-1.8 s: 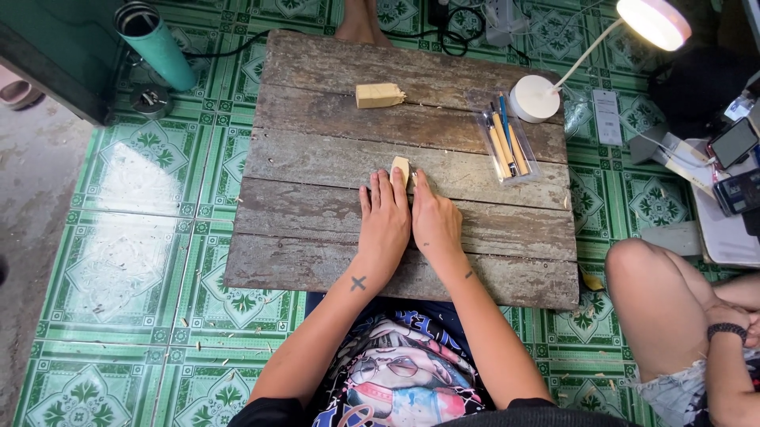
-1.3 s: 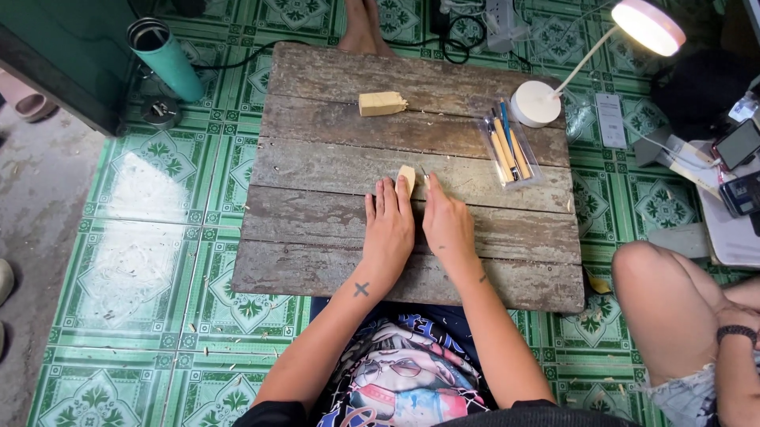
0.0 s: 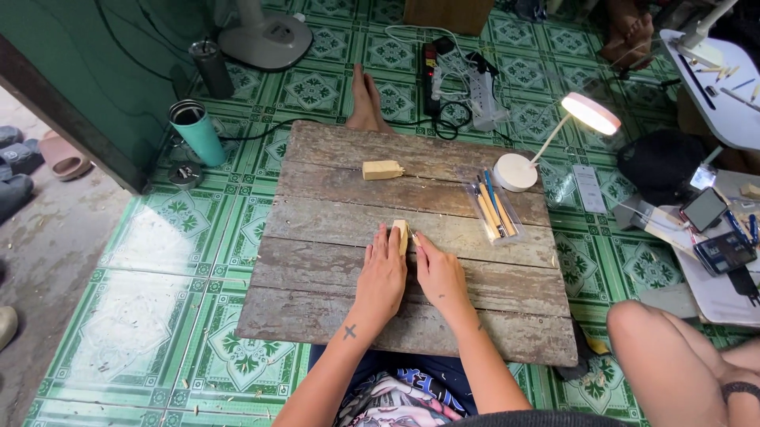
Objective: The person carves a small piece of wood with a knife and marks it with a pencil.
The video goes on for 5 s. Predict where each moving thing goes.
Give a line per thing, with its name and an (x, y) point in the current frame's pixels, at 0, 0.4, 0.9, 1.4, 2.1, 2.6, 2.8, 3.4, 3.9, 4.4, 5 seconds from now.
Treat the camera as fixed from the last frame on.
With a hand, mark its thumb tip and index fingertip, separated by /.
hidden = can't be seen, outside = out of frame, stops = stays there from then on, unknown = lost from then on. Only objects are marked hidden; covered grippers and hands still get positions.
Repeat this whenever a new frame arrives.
small whittled wood block: (400, 235) (401, 235) (401, 232) (401, 233) (401, 233) (406, 236) (407, 235) (406, 236) (404, 234) (406, 236) (400, 214)
wooden-handled carving knife: (417, 241) (415, 241) (416, 241) (424, 241) (416, 238) (418, 238) (418, 240) (423, 243) (418, 241) (419, 228) (442, 220)
left hand: (402, 258)/(394, 229) (402, 259)/(395, 231) (400, 260)/(391, 230) (406, 266)/(389, 234) (400, 264)/(390, 235) (395, 266)/(393, 235) (396, 266)/(392, 235) (399, 266)/(393, 235) (404, 266)/(394, 236) (399, 266)/(394, 236) (385, 239)/(388, 215)
right hand: (418, 249)/(414, 234) (416, 252)/(411, 236) (419, 251)/(411, 236) (427, 251)/(421, 233) (417, 249)/(416, 232) (421, 248)/(419, 230) (420, 252)/(417, 232) (424, 253)/(421, 236) (420, 248)/(418, 233) (420, 237)/(419, 220) (447, 226)/(440, 216)

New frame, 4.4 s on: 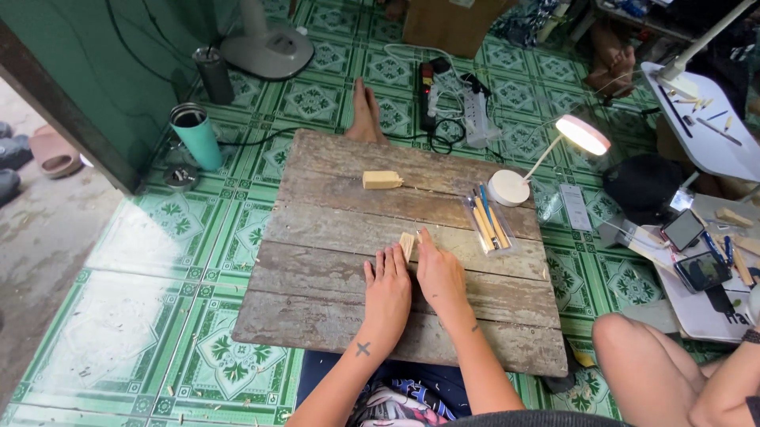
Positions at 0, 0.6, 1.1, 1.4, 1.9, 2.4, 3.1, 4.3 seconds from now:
small whittled wood block: (406, 246) (400, 225) (409, 190) (409, 187) (408, 188) (403, 193) (410, 197) (408, 197)
wooden-handled carving knife: (419, 238) (441, 231) (441, 204) (439, 191) (428, 203) stops
left hand: (398, 275)/(394, 246) (384, 249)/(387, 225) (417, 190)/(416, 198) (410, 178)/(419, 174) (423, 208)/(416, 173) (423, 206)/(413, 182) (434, 204)/(421, 199) (432, 204)/(416, 205)
right hand: (420, 247)/(419, 231) (446, 237)/(439, 228) (441, 210)/(433, 194) (439, 202)/(434, 185) (433, 214)/(426, 199) (432, 223)/(422, 208) stops

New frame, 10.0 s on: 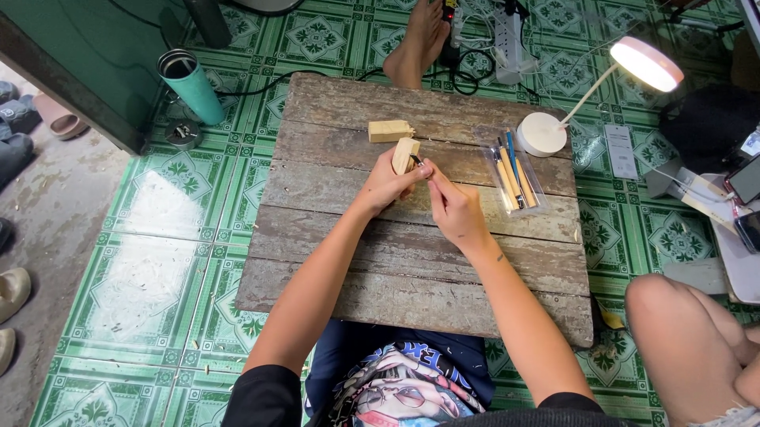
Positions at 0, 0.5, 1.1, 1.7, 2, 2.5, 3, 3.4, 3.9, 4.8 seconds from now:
wooden-handled carving knife: (425, 170) (427, 167) (439, 148) (428, 166) (424, 169) (426, 167) (430, 164) (442, 154) (429, 168) (434, 163)
right hand: (434, 184)/(424, 166) (433, 183)/(425, 164) (441, 166)/(438, 141) (436, 182)/(427, 166) (432, 184)/(421, 168) (436, 183)/(428, 169) (434, 181)/(429, 167) (448, 173)/(441, 152) (438, 184)/(427, 169) (441, 179)/(433, 160)

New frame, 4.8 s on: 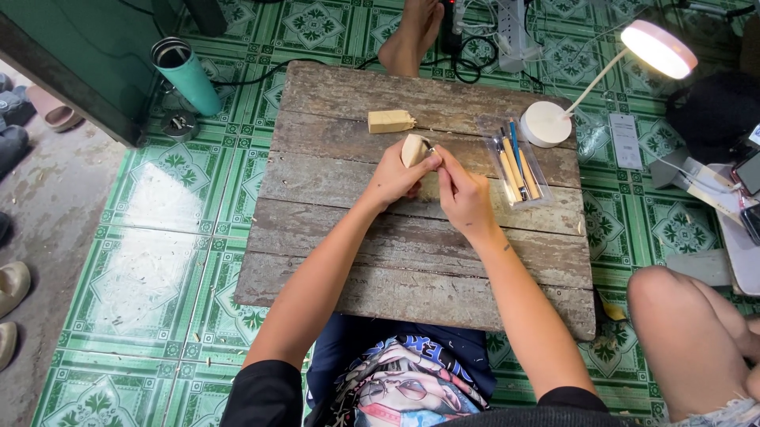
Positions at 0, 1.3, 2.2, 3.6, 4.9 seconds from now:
left hand: (440, 157)/(424, 157) (433, 147)/(419, 137) (440, 161)/(427, 144) (450, 158)/(429, 162) (442, 152)/(421, 165)

